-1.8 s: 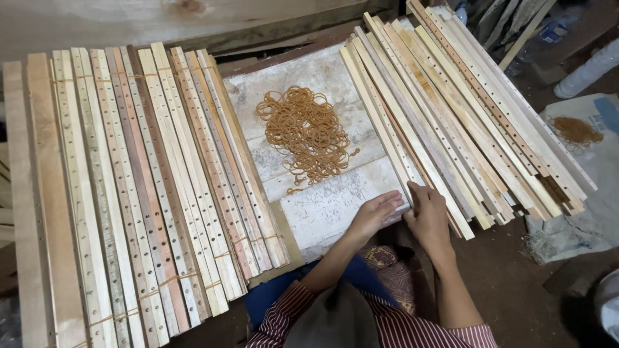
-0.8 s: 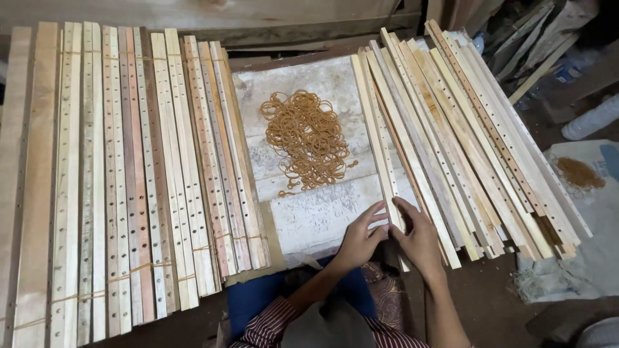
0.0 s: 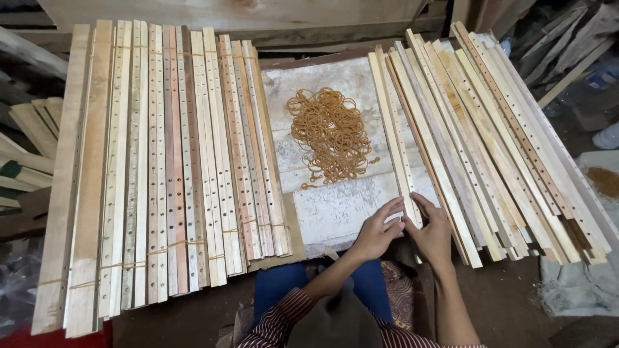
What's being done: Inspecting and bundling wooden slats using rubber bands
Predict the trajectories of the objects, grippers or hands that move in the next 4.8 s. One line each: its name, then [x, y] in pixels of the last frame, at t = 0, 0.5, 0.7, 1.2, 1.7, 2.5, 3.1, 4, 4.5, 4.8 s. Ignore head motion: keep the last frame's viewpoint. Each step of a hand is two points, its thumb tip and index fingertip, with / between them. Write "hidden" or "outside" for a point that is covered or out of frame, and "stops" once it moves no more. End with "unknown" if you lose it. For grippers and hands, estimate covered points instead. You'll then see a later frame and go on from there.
pair of pale wooden slats: [397, 155] [397, 147] [397, 146] [391, 147] [383, 151] [380, 155] [380, 152] [379, 150] [378, 159] [420, 100]
left hand: [403, 224]/[401, 196] [404, 224]/[404, 197] [404, 221]/[404, 194] [394, 216]/[394, 194] [382, 211]/[376, 189] [385, 219]/[374, 192] [376, 209]/[377, 192] [378, 203]/[381, 193] [386, 218]/[371, 196] [357, 235]/[361, 199]
right hand: [403, 219]/[411, 193] [406, 212]/[413, 194] [408, 209]/[414, 192] [398, 205]/[407, 187] [384, 206]/[396, 193] [388, 207]/[398, 194] [383, 211]/[392, 191] [383, 205]/[388, 191] [385, 183]/[378, 181] [385, 157]/[380, 138]

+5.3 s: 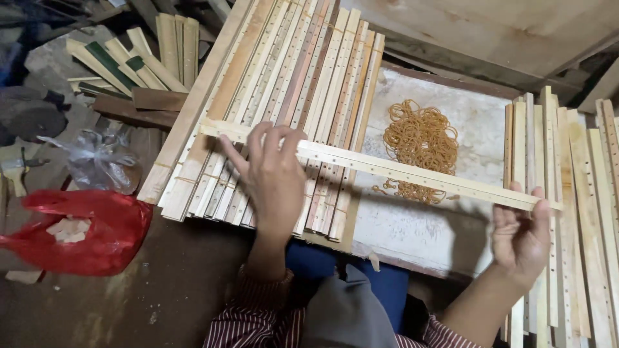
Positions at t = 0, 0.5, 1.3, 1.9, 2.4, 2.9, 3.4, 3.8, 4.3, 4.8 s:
pair of pale wooden slats: [382, 167] [260, 158] [250, 163] [250, 162] [253, 162] [256, 160] [260, 164] [249, 167] [397, 113] [443, 150]
tan rubber band: hidden hidden hidden [433, 164] [436, 197] [395, 198] [403, 205] [407, 222] [431, 230] [413, 250]
left hand: [291, 158]/[304, 133] [368, 179]/[367, 162] [390, 203]/[389, 182] [392, 206]/[388, 188] [394, 204]/[389, 185] [395, 201]/[401, 180] [401, 206]/[407, 189] [390, 222]/[401, 208] [426, 205]/[397, 168] [430, 225]/[429, 202]
right hand: [543, 205]/[536, 193] [418, 185]/[414, 176] [419, 206]/[426, 195] [431, 162]/[432, 163] [443, 201]/[451, 194] [385, 227]/[373, 213] [437, 219]/[425, 214] [415, 224]/[409, 215] [433, 240]/[430, 226] [412, 239]/[410, 230]

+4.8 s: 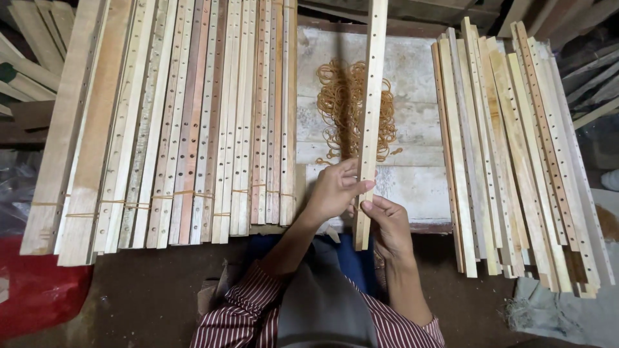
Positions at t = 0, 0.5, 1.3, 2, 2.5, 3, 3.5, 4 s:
pair of pale wooden slats: [372, 106] [377, 112] [445, 120] [341, 148] [187, 146] [174, 152] [175, 157] [173, 159]
tan rubber band: [364, 215] [361, 213] hidden hidden [11, 143] [10, 138] [2, 138] [5, 143]
tan rubber band: hidden hidden hidden hidden hidden hidden [363, 116] [386, 161]
left hand: [373, 187]/[369, 163] [371, 193]/[370, 172] [387, 218]/[386, 189] [229, 176]/[248, 134] [336, 192]/[329, 191] [324, 186]/[312, 173] [345, 184]/[330, 165] [343, 186]/[331, 165]
right hand: [362, 203]/[359, 194] [359, 207]/[352, 201] [398, 177]/[402, 161] [483, 150]/[480, 139] [352, 146]/[347, 146] [412, 154]/[381, 149] [365, 120]/[365, 117] [392, 165]/[395, 156]

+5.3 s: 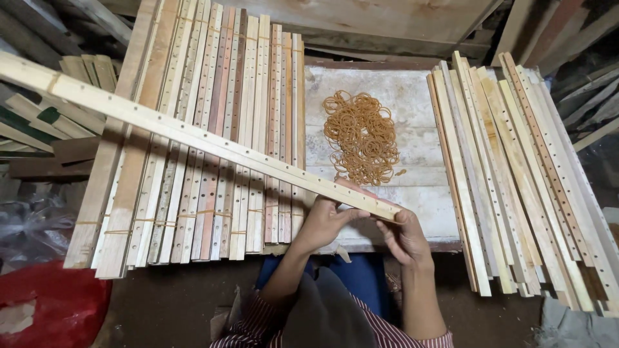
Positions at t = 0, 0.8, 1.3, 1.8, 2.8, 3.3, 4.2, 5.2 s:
pair of pale wooden slats: [198, 138] [343, 113] [330, 134] [294, 135] [287, 133] stops
pair of pink and pale wooden slats: [458, 179] [458, 179] [458, 179] [458, 179] [458, 179] [458, 179] [459, 177] [419, 160]
tan rubber band: [53, 82] [227, 56] [313, 43] [277, 50] [288, 45] hidden hidden hidden
tan rubber band: [375, 206] [362, 221] [346, 238] hidden hidden hidden hidden hidden
left hand: [366, 212]/[360, 193] [372, 222]/[368, 201] [354, 223]/[344, 201] [309, 209]/[294, 190] [353, 224]/[329, 189] [452, 239]/[447, 226] [471, 265]/[472, 265] [398, 253]/[393, 232]
right hand: [399, 208]/[378, 200] [365, 227]/[357, 220] [341, 248]/[342, 226] [299, 211]/[302, 182] [320, 209]/[317, 196] [462, 242]/[477, 230] [475, 274]/[484, 266] [402, 194]/[386, 191]

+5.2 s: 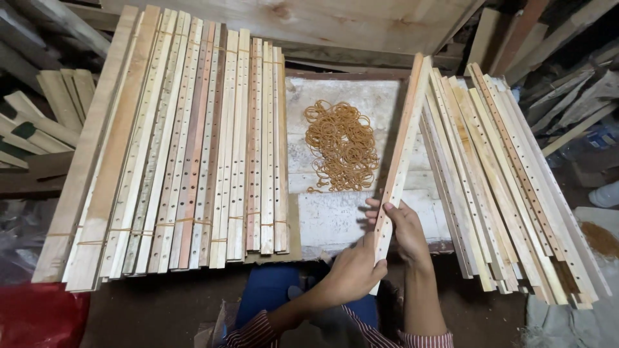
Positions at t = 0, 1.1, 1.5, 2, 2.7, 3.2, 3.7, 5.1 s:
pair of pink and pale wooden slats: [399, 169] [168, 185] [174, 192] [170, 191] [169, 192] [167, 194] [172, 198] [192, 116]
tan rubber band: hidden hidden hidden hidden [370, 140] [376, 167] [357, 195] [371, 218]
left hand: [382, 261]/[377, 241] [295, 193]/[294, 168] [322, 197]/[311, 174] [327, 197]/[318, 177] [327, 200]/[321, 182] [326, 200]/[320, 180] [332, 207]/[326, 185] [353, 217]/[343, 198]
right hand: [384, 203]/[369, 200] [354, 173]/[349, 165] [351, 183]/[369, 166] [349, 182]/[355, 170] [368, 138]/[369, 134] [376, 159]/[378, 156] [348, 215]/[349, 176] [378, 219]/[370, 211]

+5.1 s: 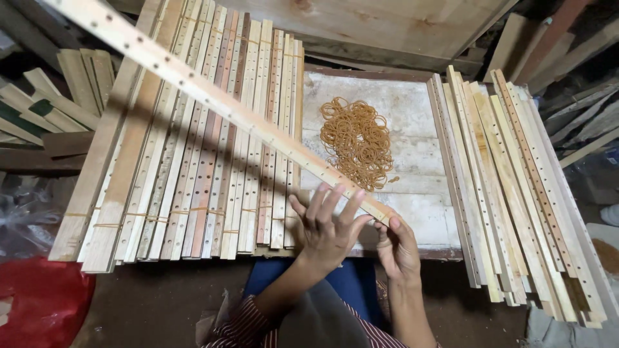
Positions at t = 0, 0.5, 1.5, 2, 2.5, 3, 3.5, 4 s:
pair of pink and pale wooden slats: [213, 100] [350, 106] [385, 124] [394, 132] [446, 157] [446, 193] [206, 161] [189, 169]
tan rubber band: [384, 216] [373, 225] [371, 240] [372, 250] [371, 269] [304, 202] [57, 152] [63, 151]
left hand: [368, 213]/[361, 192] [376, 174]/[373, 160] [384, 206]/[384, 188] [389, 225]/[388, 203] [399, 252]/[405, 231] [340, 208]/[367, 186] [184, 178]/[197, 146] [362, 206]/[342, 176]
right hand: [389, 218]/[382, 208] [371, 240]/[371, 220] [360, 245]/[353, 236] [363, 242]/[355, 247] [415, 210]/[403, 203] [506, 186]/[501, 170] [395, 172]/[393, 165] [383, 189]/[378, 182]

